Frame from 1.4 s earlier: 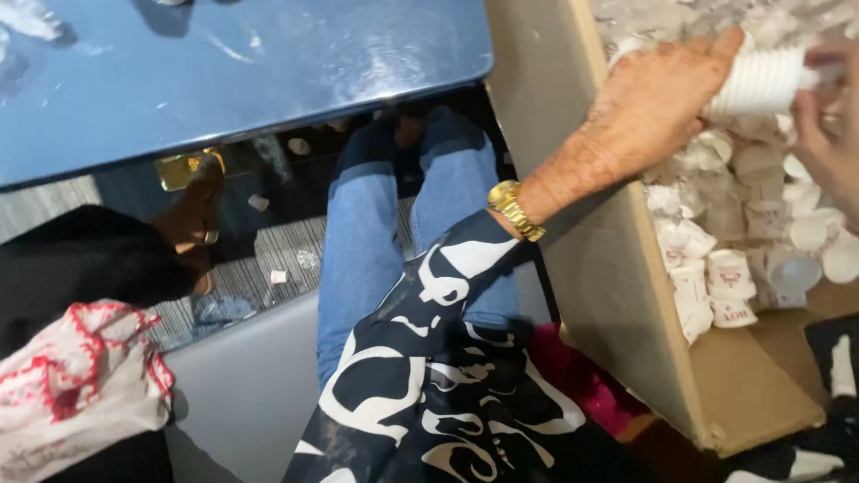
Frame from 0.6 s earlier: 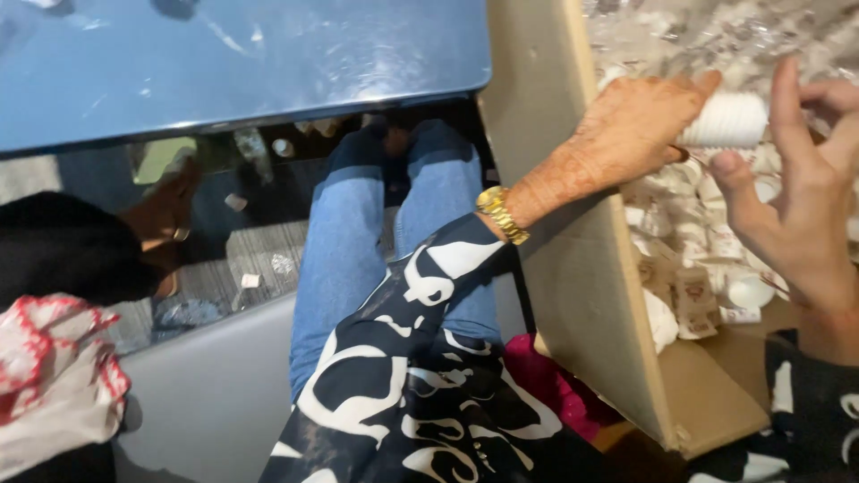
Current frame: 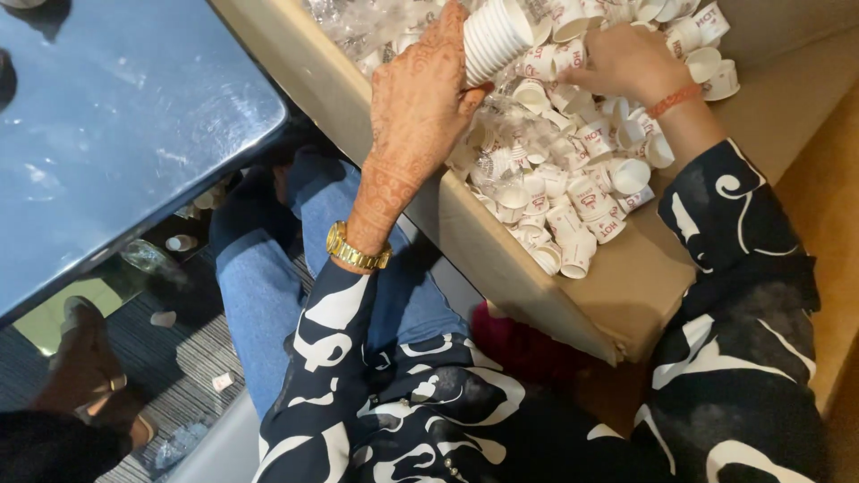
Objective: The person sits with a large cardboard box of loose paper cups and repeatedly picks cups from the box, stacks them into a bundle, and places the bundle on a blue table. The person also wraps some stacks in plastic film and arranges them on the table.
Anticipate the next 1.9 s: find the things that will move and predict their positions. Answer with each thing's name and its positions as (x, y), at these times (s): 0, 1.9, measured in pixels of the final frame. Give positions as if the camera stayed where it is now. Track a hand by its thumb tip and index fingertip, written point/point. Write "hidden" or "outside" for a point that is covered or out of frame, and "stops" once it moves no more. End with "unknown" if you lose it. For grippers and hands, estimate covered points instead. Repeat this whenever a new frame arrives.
left hand: (489, 85)/(462, 20) (477, 97)/(453, 27)
right hand: (569, 80)/(602, 59) (554, 51)/(554, 16)

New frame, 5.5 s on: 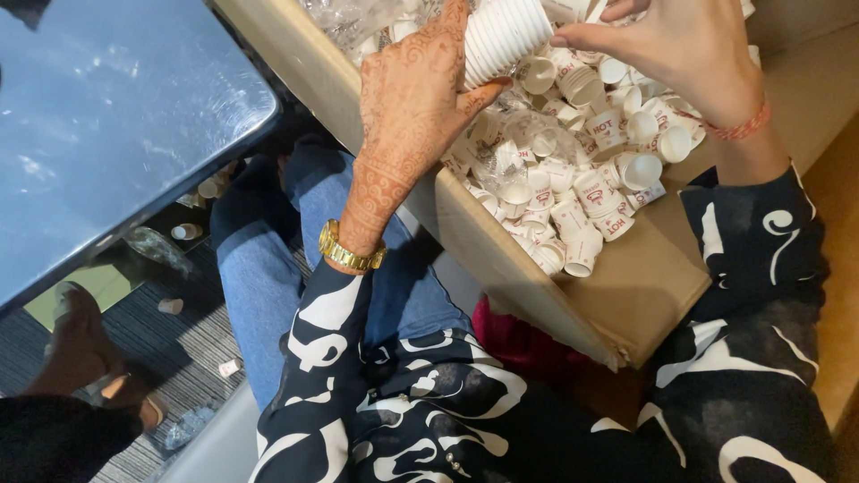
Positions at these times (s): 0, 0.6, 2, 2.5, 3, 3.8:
left hand: (505, 86)/outside (503, 84)/(467, 5) (507, 81)/(467, 13) (507, 83)/outside (500, 84)/(468, 2) (515, 77)/outside
right hand: (578, 46)/(613, 22) (584, 40)/(615, 5) (578, 4)/(584, 10) (515, 59)/(528, 40) (589, 13)/(595, 20) (612, 32)/(620, 28)

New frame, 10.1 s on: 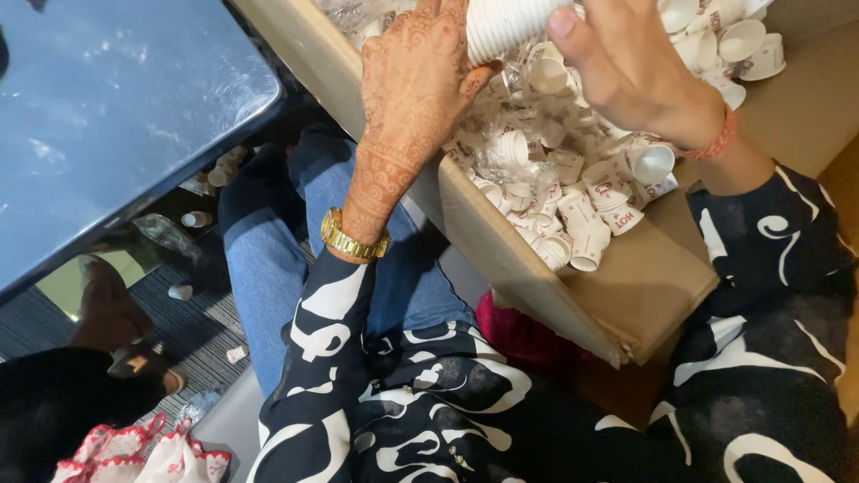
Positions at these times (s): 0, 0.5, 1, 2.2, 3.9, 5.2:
tall stack of white paper cups: (507, 21) (496, 18) outside (508, 15) outside (88, 116)
left hand: (498, 68)/outside (504, 61)/(459, 4) (494, 54)/outside (476, 73)/outside (495, 58)/outside (166, 114)/(26, 108)
right hand: (568, 22)/(561, 13) (556, 71)/(567, 43) outside (573, 1)/outside outside outside

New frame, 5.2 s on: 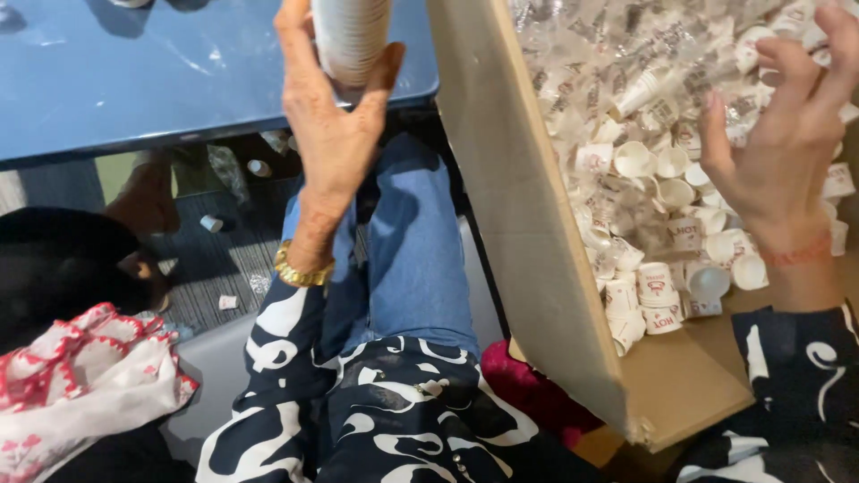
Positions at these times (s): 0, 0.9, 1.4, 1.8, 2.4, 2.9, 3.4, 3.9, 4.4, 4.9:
tall stack of white paper cups: (352, 34) (231, 25) (255, 17) stops
white paper cup with red print: hidden hidden hidden (633, 164) (618, 135) (608, 155) outside outside stops
left hand: (397, 60)/(313, 5) (206, 58)/outside (501, 156)/(550, 94) (613, 157)/(617, 136) (605, 148)/(628, 115) (602, 157)/(624, 118) outside (350, 42)/outside (601, 153)/(616, 127) (592, 145)/(612, 119)
right hand: (732, 115)/(767, 69) (651, 142)/(693, 94) (689, 203)/(719, 166) (645, 185)/(663, 148) (625, 183)/(631, 136) (606, 193)/(656, 143) (609, 178)/(620, 139) (653, 192)/(678, 154) (646, 168)/(649, 148) (615, 173)/(638, 123)

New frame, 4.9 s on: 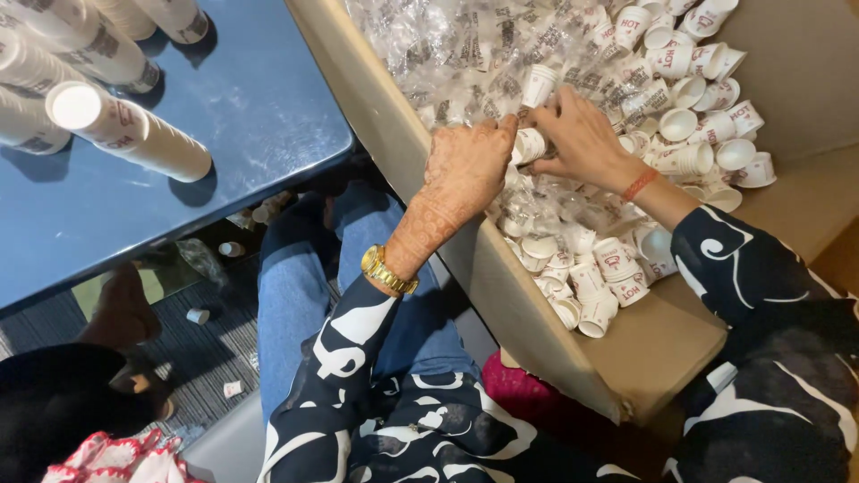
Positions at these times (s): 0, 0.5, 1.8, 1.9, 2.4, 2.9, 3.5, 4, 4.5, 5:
short cup stack in plastic film: (538, 87) (630, 41) (618, 18) (568, 53) hidden hidden hidden hidden hidden hidden
small bunch of nested paper cups: hidden hidden hidden hidden hidden hidden hidden (543, 183) (542, 204) (551, 140)
left hand: (495, 154)/(503, 126) (504, 152)/(508, 88) (514, 137)/(510, 109) (507, 148)/(497, 121) (522, 153)/(517, 126) (523, 150)/(521, 122) (523, 147)/(518, 120) (543, 154)/(533, 84) (505, 171)/(514, 122) (547, 146)/(536, 103)
right hand: (534, 167)/(536, 118) (611, 77)/(605, 35) (594, 13)/outside (626, 15)/(633, 4) (633, 158)/(652, 115) (575, 175)/(557, 146) (568, 152)/(573, 117) (558, 144)/(556, 128) (531, 228)/(538, 182) (535, 168)/(546, 110)

